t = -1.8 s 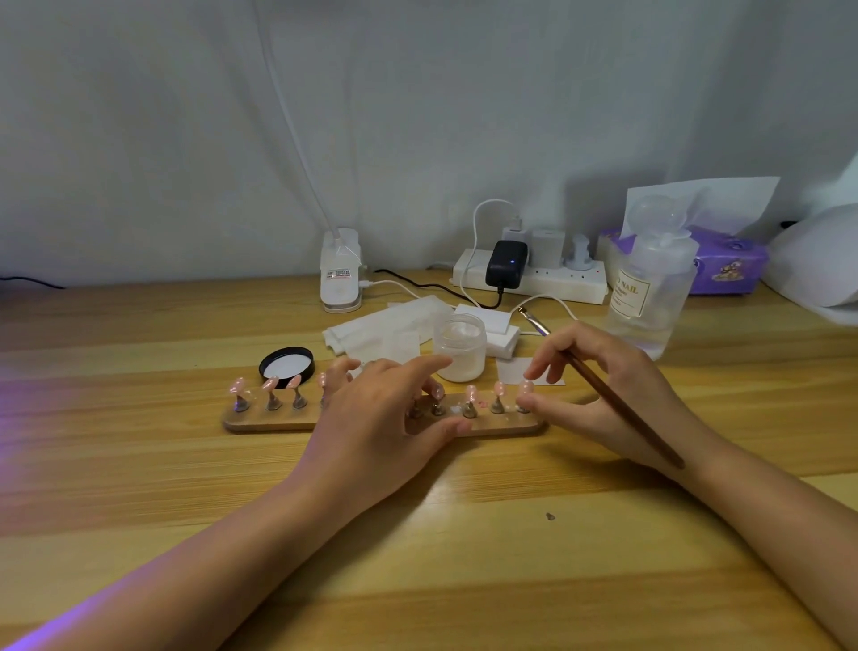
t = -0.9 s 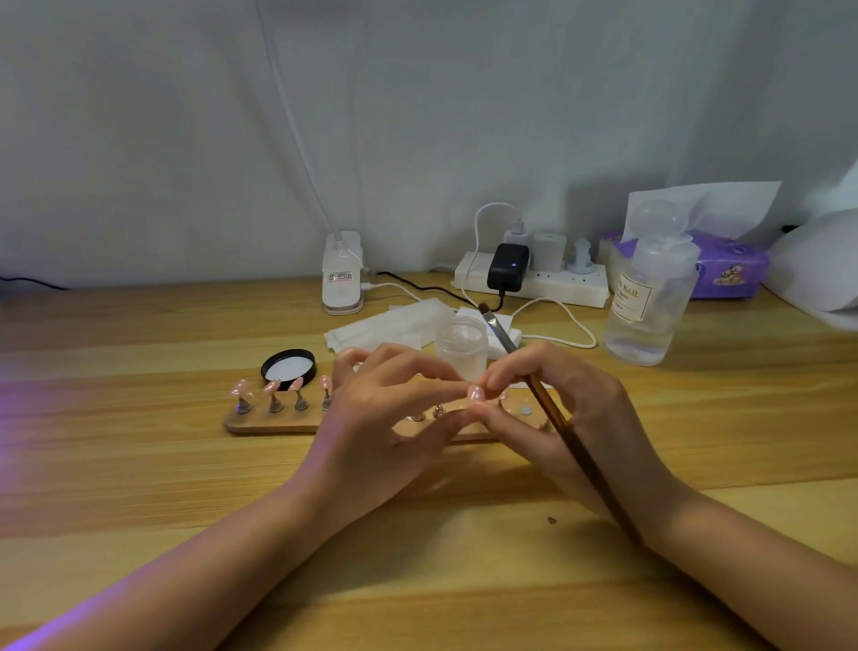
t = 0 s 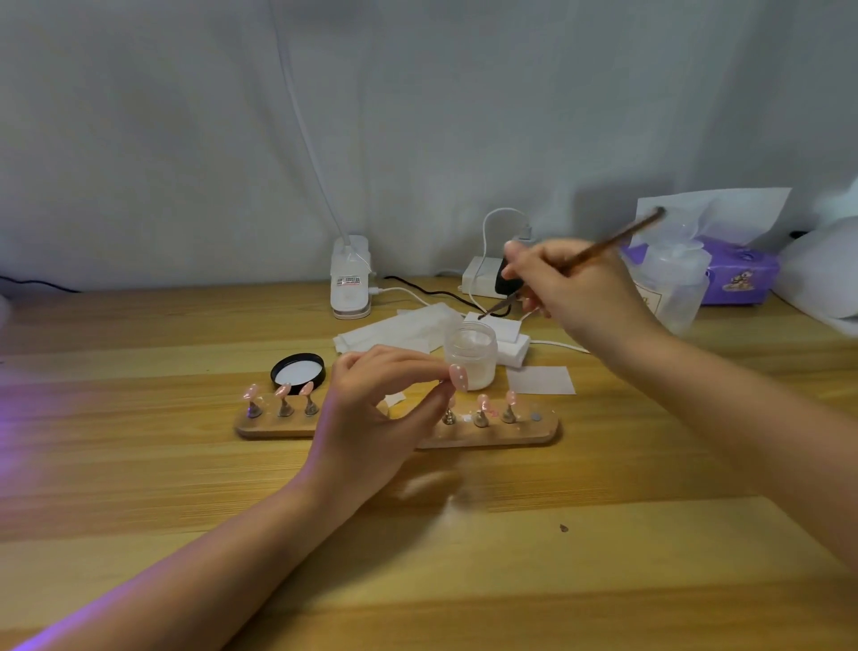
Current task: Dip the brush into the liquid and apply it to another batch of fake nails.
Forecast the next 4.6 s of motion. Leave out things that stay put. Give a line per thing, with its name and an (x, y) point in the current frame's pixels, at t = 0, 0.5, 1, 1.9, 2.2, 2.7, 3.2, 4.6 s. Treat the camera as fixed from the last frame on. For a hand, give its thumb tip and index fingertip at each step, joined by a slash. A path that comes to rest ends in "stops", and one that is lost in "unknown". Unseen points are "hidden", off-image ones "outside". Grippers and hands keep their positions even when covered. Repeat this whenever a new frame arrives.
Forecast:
brown-handled nail brush: (574, 263) (494, 281) (562, 278) (600, 410) (611, 425) (616, 439) (623, 441) (589, 430)
left hand: (462, 387)/(474, 360) (451, 377)/(466, 348) (453, 376)/(457, 338) (456, 386)/(466, 367) (454, 387)/(470, 373) (453, 385)/(470, 371) (455, 389)/(469, 374) (452, 385)/(467, 365)
right hand: (501, 239)/(495, 273) (435, 284)/(476, 303) (523, 238)/(532, 282) (523, 364)/(516, 378) (567, 350)/(514, 385) (569, 360)/(510, 406) (564, 361)/(514, 408) (540, 360)/(497, 389)

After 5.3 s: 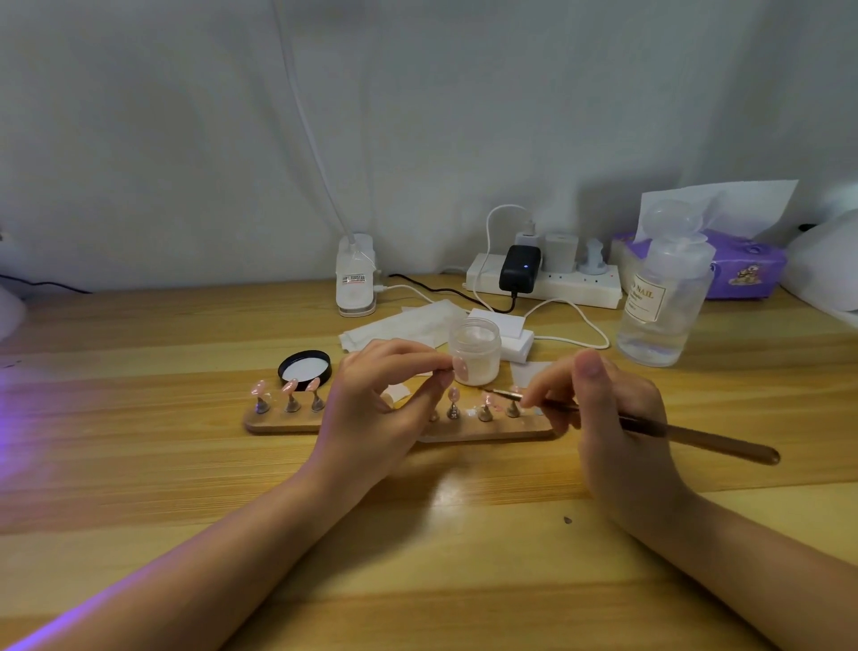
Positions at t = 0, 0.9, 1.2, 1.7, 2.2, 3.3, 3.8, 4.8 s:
brown-handled nail brush: (630, 423) (613, 450) (604, 448) (612, 446) (616, 443) (588, 436) (589, 444) (589, 449)
right hand: (585, 348)/(524, 395) (565, 362)/(509, 407) (551, 363)/(504, 414) (563, 364)/(504, 416) (567, 358)/(512, 408) (536, 360)/(494, 402) (525, 368)/(492, 412) (525, 369)/(495, 409)

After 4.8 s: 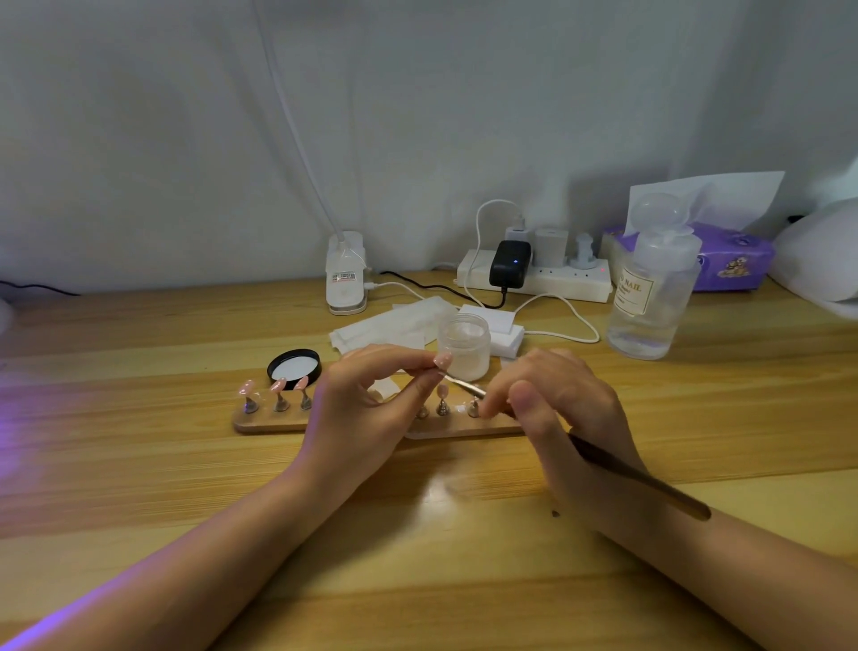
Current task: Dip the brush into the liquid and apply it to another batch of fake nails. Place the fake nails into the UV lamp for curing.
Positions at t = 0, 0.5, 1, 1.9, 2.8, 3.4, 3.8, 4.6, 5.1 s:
brown-handled nail brush: (574, 443) (583, 426) (563, 430) (535, 406) (565, 393) (594, 387) (602, 383) (564, 399) (564, 399)
pink fake nail on a metal stand: (442, 361) (444, 363) (445, 366) (458, 388) (488, 373) (530, 393) (530, 392) (559, 358) (688, 345)
wooden holder with fake nails: (475, 423) (475, 423) (475, 423) (475, 423) (475, 423) (475, 423) (475, 419) (490, 380) (616, 373)
left hand: (447, 372)/(454, 348) (442, 371)/(449, 346) (442, 375)/(448, 342) (468, 397)/(468, 371) (482, 409)/(469, 344) (484, 429)/(460, 329) (474, 424)/(457, 330) (478, 412)/(448, 340) (555, 362)/(543, 307)
right hand: (509, 364)/(481, 405) (527, 356)/(491, 391) (503, 366)/(478, 399) (449, 417)/(466, 367) (477, 375)/(499, 351) (523, 394)/(529, 366) (552, 392)/(546, 364) (548, 333)/(540, 361) (680, 335)/(633, 356)

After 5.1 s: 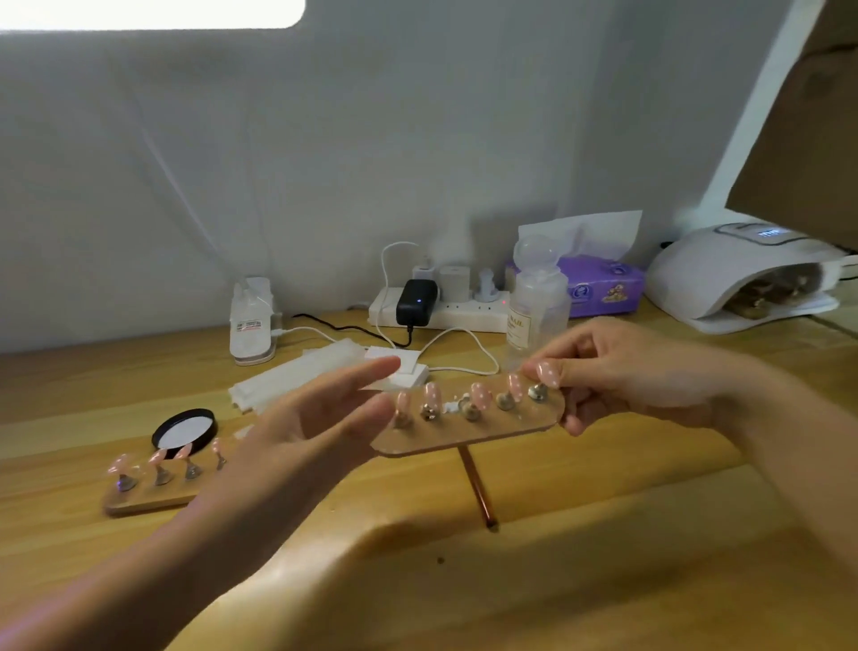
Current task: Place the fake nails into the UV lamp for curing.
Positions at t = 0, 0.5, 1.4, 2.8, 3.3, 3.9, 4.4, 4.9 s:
pink fake nail on a metal stand: (542, 384) (751, 355) hidden hidden hidden hidden hidden hidden
wooden holder with fake nails: (471, 420) (700, 392) (765, 324) (791, 306) (771, 303) (765, 302) (763, 298) (768, 292)
wooden holder with fake nails: (764, 298) (764, 298) (771, 300) (816, 294) (811, 291) stops
left hand: (385, 427)/(407, 359) (627, 432)/(631, 422) (763, 366)/(753, 358) (814, 330)/(812, 317) (773, 320)/(774, 305) (802, 344)/(801, 302) (814, 328)/(786, 297) (795, 319)/(786, 315)
right hand: (528, 377)/(501, 395) (726, 354)/(691, 383) (736, 312)/(753, 312) (785, 313)/(789, 324) (764, 313)/(775, 314) (791, 301)/(780, 304) (844, 220)/(807, 221) (785, 226)/(741, 224)

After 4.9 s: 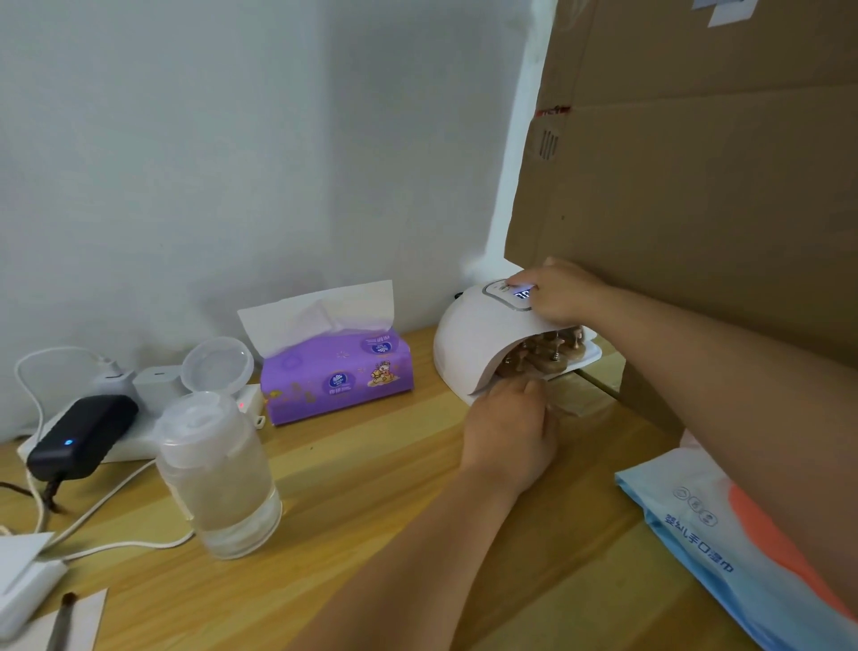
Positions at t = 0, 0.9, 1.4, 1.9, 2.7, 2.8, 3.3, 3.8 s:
wooden holder with fake nails: (558, 357) (561, 358) (559, 360) (558, 363) (574, 377) (577, 378) (569, 381) (554, 366)
left hand: (545, 396)/(542, 386) (527, 397)/(536, 379) (523, 402)/(532, 372) (519, 403)/(524, 373) (540, 407)/(545, 364) (540, 405)/(543, 366) (530, 402)/(543, 369) (509, 402)/(513, 395)
right hand: (536, 287)/(505, 281) (586, 382)/(577, 382) unknown

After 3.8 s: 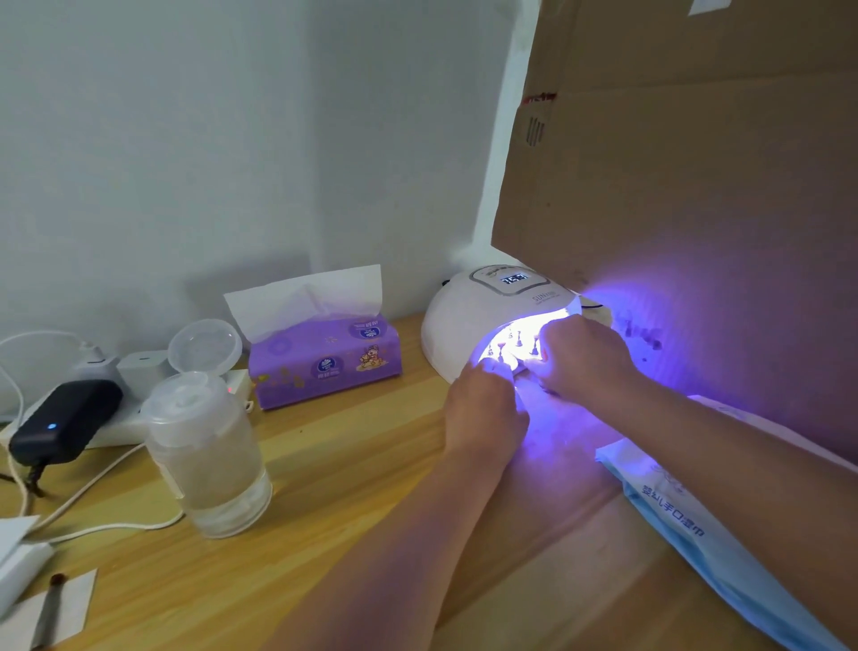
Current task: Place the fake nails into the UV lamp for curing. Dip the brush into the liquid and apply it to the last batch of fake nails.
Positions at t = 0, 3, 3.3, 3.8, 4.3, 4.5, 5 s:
brown-handled nail brush: (44, 634) outside (17, 498) (11, 466) outside outside outside
right hand: (535, 347)/(560, 355) outside outside outside outside outside outside

